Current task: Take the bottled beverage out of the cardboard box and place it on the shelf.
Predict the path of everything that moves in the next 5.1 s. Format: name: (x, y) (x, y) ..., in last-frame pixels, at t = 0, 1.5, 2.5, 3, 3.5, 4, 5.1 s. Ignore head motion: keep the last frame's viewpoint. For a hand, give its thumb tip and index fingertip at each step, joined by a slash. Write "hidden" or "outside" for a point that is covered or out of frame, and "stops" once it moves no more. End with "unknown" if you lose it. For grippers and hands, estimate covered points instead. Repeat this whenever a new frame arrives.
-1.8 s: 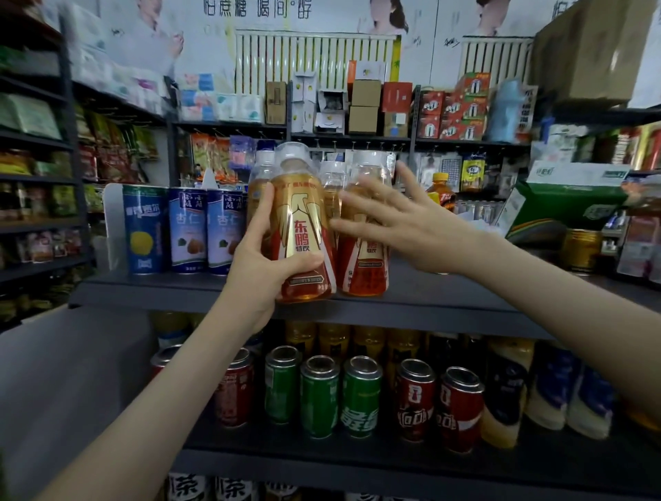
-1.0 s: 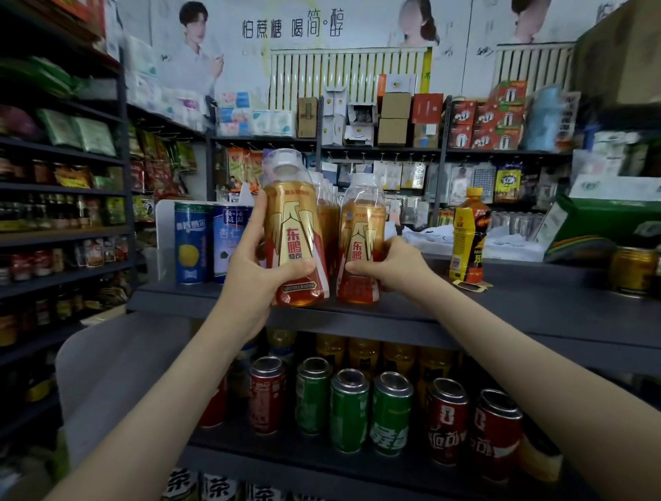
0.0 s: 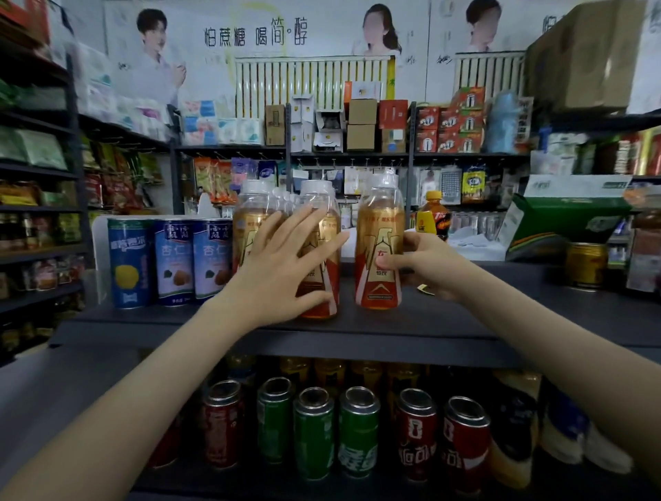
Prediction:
gold and red energy drink bottle: (379, 244) (360, 233) stops
left hand: (335, 291)/(343, 228) (369, 298)/(382, 270) unknown
right hand: (375, 263)/(377, 246) (391, 264)/(380, 224) unknown

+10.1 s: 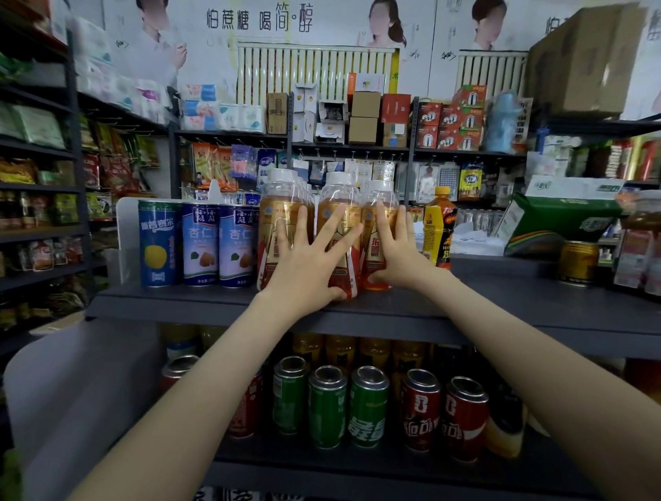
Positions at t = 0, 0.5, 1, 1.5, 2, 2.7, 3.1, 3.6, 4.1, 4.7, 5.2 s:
left hand: (348, 286)/(358, 216) (408, 332)/(406, 309) outside outside outside outside outside outside outside outside outside
right hand: (370, 277)/(380, 199) (428, 340)/(426, 315) outside outside outside unknown

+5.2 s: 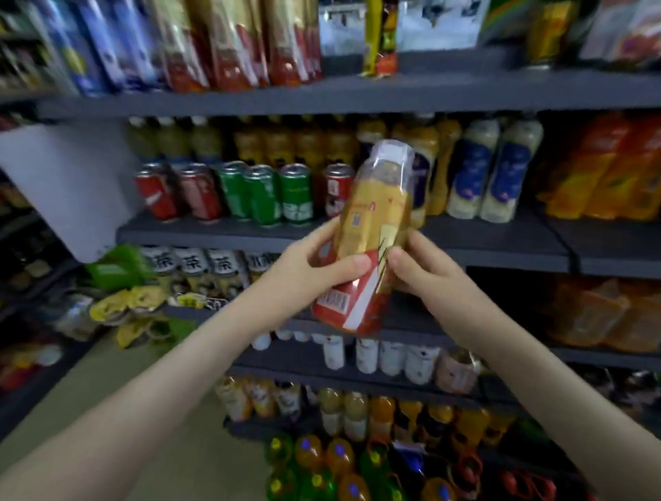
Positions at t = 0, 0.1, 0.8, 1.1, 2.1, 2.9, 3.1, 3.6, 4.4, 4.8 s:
gold and red energy drink bottle: (367, 238) (324, 188) outside outside (267, 8) outside stops
left hand: (379, 259)/(367, 219) (344, 220)/(320, 155) (293, 29)/outside (292, 38)/outside (246, 62)/outside (429, 224)/(430, 175) (576, 355)/(582, 313) outside outside outside
right hand: (382, 244)/(374, 226) (350, 202)/(349, 186) outside outside (260, 45)/(278, 8) (437, 185)/(442, 167) (606, 343)/(612, 322) outside outside outside

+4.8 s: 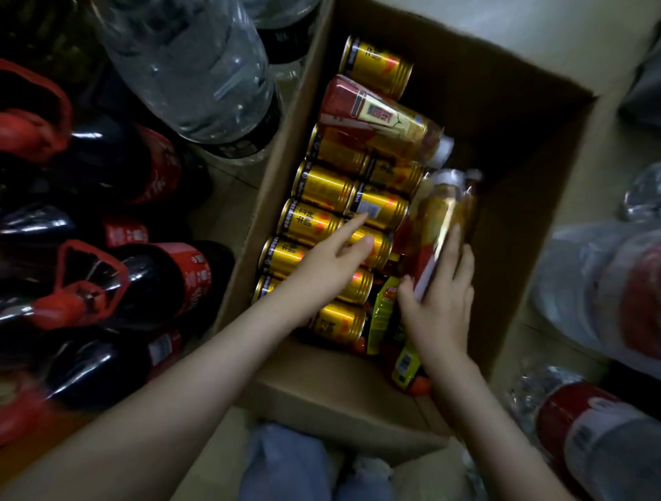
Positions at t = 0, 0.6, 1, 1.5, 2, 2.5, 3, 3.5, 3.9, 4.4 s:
gold and red energy drink bottle: (434, 236) (262, 226) (246, 260) (248, 296) (206, 374) hidden hidden hidden hidden hidden
gold and red energy drink bottle: (384, 122) (368, 113) (367, 179) (334, 317) (354, 341) hidden hidden hidden hidden hidden
left hand: (374, 232)/(371, 204) (278, 216)/(226, 144) (254, 252)/(207, 194) (254, 287)/(210, 231) (216, 349)/(176, 278) unknown
right hand: (404, 275)/(458, 222) (373, 175)/(402, 96) (382, 211)/(388, 155) (337, 309)/(365, 255) (322, 375)/(366, 290) unknown

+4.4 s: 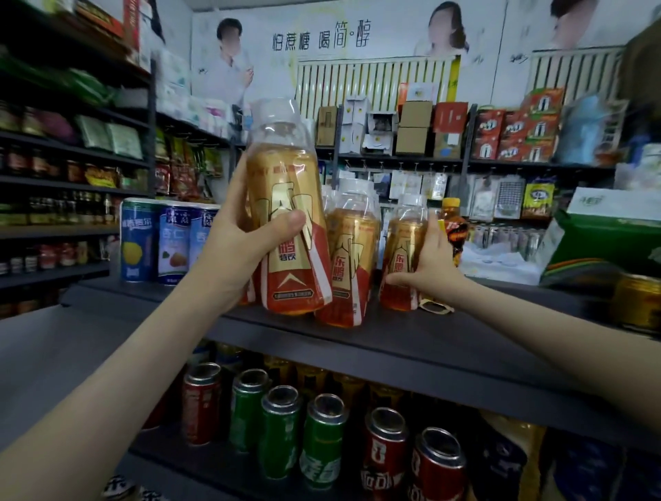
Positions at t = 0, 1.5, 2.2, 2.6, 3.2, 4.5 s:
gold and red energy drink bottle: (288, 210) (305, 225) (299, 230) (310, 235) (434, 244) (409, 254)
left hand: (298, 218)/(267, 155) (320, 231)/(284, 163) (316, 240)/(281, 160) (328, 244)/(290, 164) (464, 238)/(423, 173) (352, 292)/(366, 236)
right hand: (381, 279)/(430, 209) (390, 276)/(405, 210) (392, 276)/(402, 216) (391, 264)/(403, 218) (434, 290)/(415, 234) (386, 287)/(437, 231)

